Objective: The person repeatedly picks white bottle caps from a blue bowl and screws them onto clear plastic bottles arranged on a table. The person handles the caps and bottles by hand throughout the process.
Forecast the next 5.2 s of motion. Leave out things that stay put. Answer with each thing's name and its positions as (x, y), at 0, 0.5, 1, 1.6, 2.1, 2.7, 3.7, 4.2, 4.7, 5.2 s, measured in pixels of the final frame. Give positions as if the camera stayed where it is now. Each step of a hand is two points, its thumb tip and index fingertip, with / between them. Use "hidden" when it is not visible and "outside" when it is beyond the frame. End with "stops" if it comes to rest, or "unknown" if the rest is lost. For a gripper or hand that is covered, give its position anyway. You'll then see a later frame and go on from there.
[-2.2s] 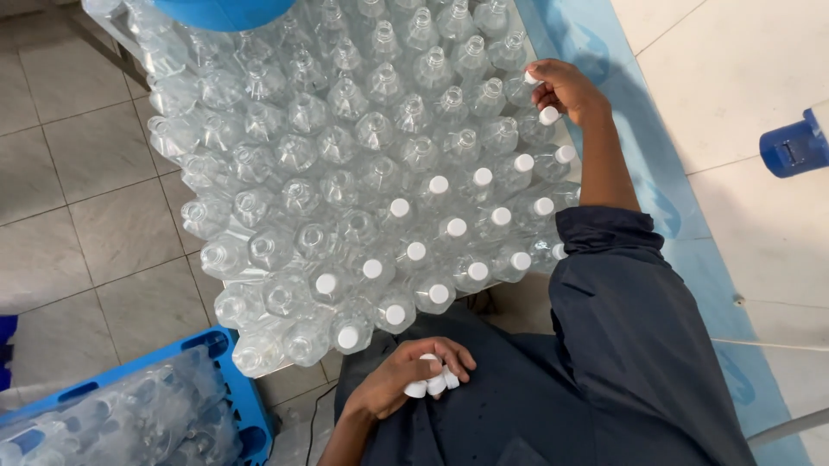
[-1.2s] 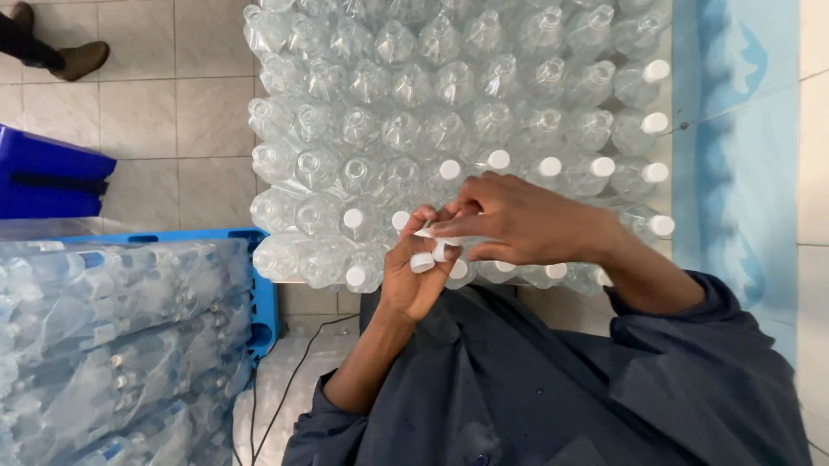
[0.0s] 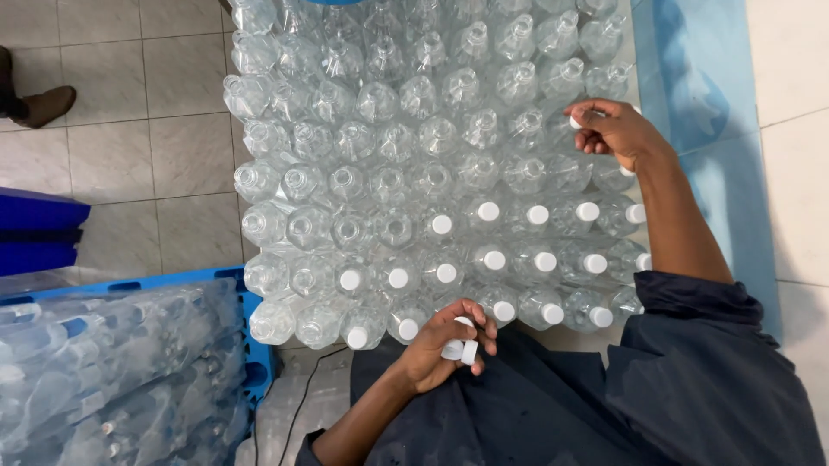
white bottle cap: hidden hidden (436, 307) (591, 157) stops
white bottle cap: hidden hidden hidden hidden hidden hidden hidden (452, 305) (542, 160) (540, 165)
handful of white bottle caps: (460, 344) (433, 300) (440, 338) (438, 324) (441, 307) (424, 308) (419, 307) (428, 331) (422, 327) (432, 310)
left hand: (478, 329)/(479, 322) (417, 267)/(440, 271) (438, 304)/(457, 292) (446, 288)/(449, 284) (449, 281)/(452, 276) (429, 289)/(432, 277) (418, 278)/(432, 266) (428, 290)/(455, 275) (423, 287)/(445, 269) (435, 272)/(451, 259)
right hand: (575, 114)/(566, 115) (556, 129)/(578, 91) (439, 319)/(430, 295) (577, 162)/(593, 150) (580, 157)/(587, 162) (590, 162)/(574, 151) (578, 153)/(585, 123) (443, 307)/(437, 277) (536, 150)/(538, 152) (531, 164)/(539, 161)

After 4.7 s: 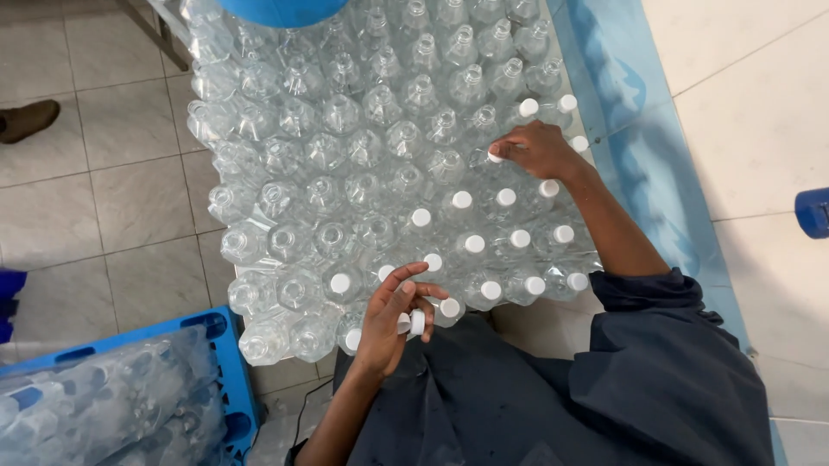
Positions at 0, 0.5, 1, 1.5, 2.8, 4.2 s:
white bottle cap: hidden hidden hidden hidden (374, 319) (387, 286)
handful of white bottle caps: (412, 322) (419, 305) (418, 292) (413, 278) hidden hidden
left hand: (408, 283)/(425, 264) (416, 268)/(429, 254) (419, 257)/(426, 253) (413, 243)/(419, 239) (383, 298)/(373, 266) (357, 260)/(386, 239)
right hand: (489, 145)/(491, 149) (487, 160)/(493, 157) (487, 155)/(485, 156) (486, 162)/(497, 167) (451, 160)/(453, 142) (387, 313)/(375, 276)

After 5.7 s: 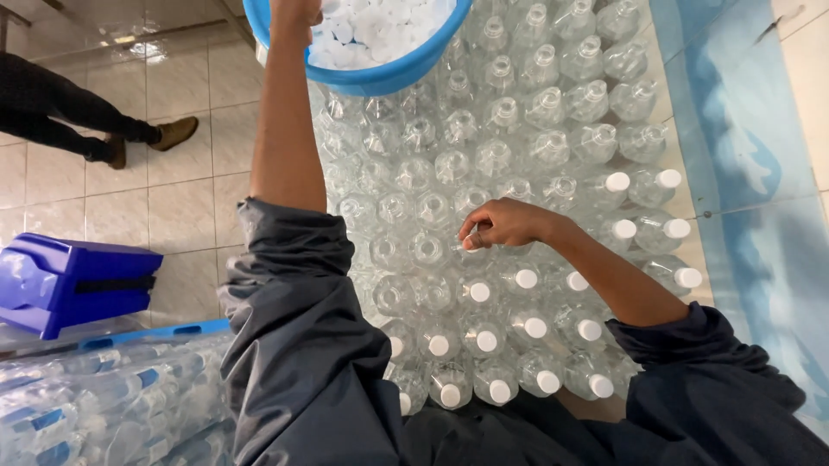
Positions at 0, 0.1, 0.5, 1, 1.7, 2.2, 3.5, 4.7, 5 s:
white bottle cap: hidden hidden (415, 216) (438, 237) (436, 238) (421, 257) stops
white bottle cap: hidden hidden hidden hidden hidden (398, 360) (388, 248) (378, 257) (378, 257)
handful of white bottle caps: hidden hidden (407, 228) (372, 362) (376, 374) (416, 368) (377, 358) (431, 433) (416, 430)
right hand: (466, 247)/(466, 239) (467, 230)/(464, 216) (415, 228)/(412, 195) (445, 230)/(439, 221) (434, 238)/(436, 231) (416, 366)/(398, 342) (393, 245)/(395, 234) (348, 242)/(355, 239) (349, 236)/(351, 231)

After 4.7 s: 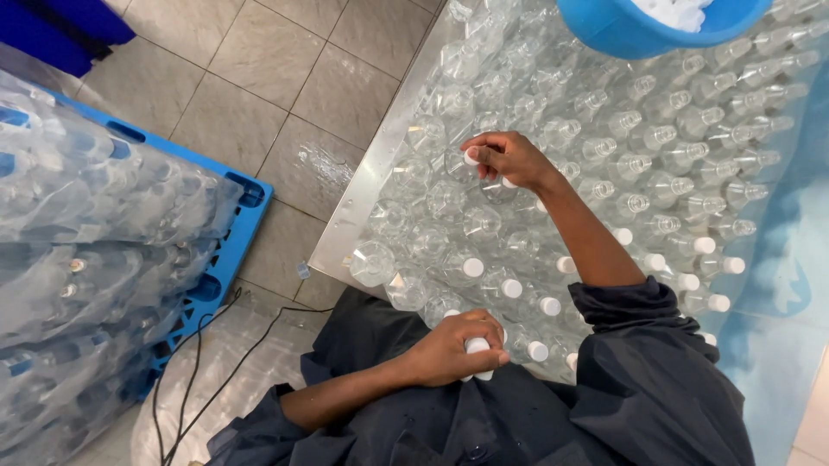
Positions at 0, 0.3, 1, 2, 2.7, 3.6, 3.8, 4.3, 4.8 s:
white bottle cap: hidden hidden (460, 254) (456, 196) stops
white bottle cap: hidden hidden hidden hidden (436, 310) (419, 174) stops
white bottle cap: hidden hidden hidden hidden hidden (418, 302) (417, 284) (424, 288) (401, 214)
handful of white bottle caps: (478, 356) (459, 348) (443, 316) (433, 302) (446, 339) (427, 327) (426, 315) (423, 324) (414, 337)
left hand: (504, 360)/(495, 360) (486, 305)/(478, 323) (433, 273)/(445, 298) (424, 263)/(435, 285) (407, 272)/(454, 308) (403, 264)/(436, 303) (406, 257)/(433, 282) (416, 272)/(440, 282) (416, 281)/(442, 294)
right hand: (467, 152)/(460, 154) (466, 148)/(462, 145) (456, 265)/(454, 236) (449, 190)/(448, 191) (435, 319)/(435, 296) (410, 165)/(410, 165) (410, 164)/(412, 165) (422, 302)/(415, 281) (407, 211)/(396, 204)

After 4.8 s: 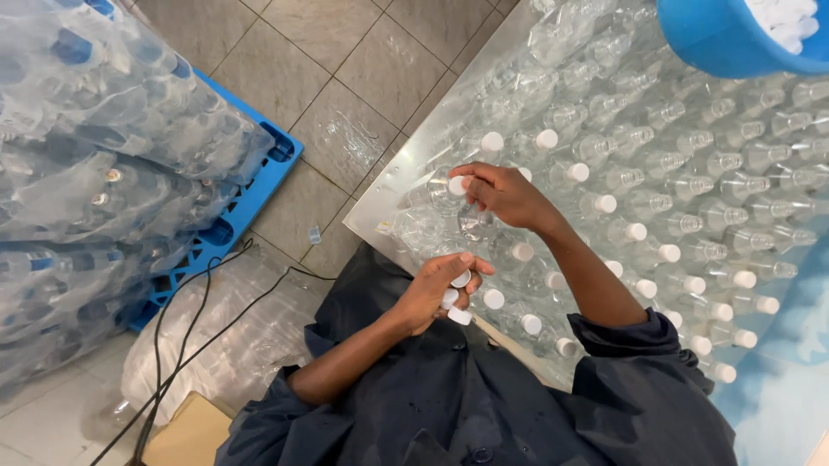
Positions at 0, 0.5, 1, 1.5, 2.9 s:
white bottle cap: (461, 277) (456, 266) (467, 261) (488, 224) (495, 217)
handful of white bottle caps: (455, 306) (450, 294) (456, 307) (465, 338) (385, 235)
left hand: (468, 251)/(489, 269) (463, 251)/(482, 254) (467, 259)/(478, 253) (503, 303)/(504, 304) (389, 235)/(378, 228)
right hand: (466, 183)/(453, 174) (448, 186)/(441, 183) (481, 273)/(475, 251) (473, 231)/(483, 214) (461, 260)/(451, 254)

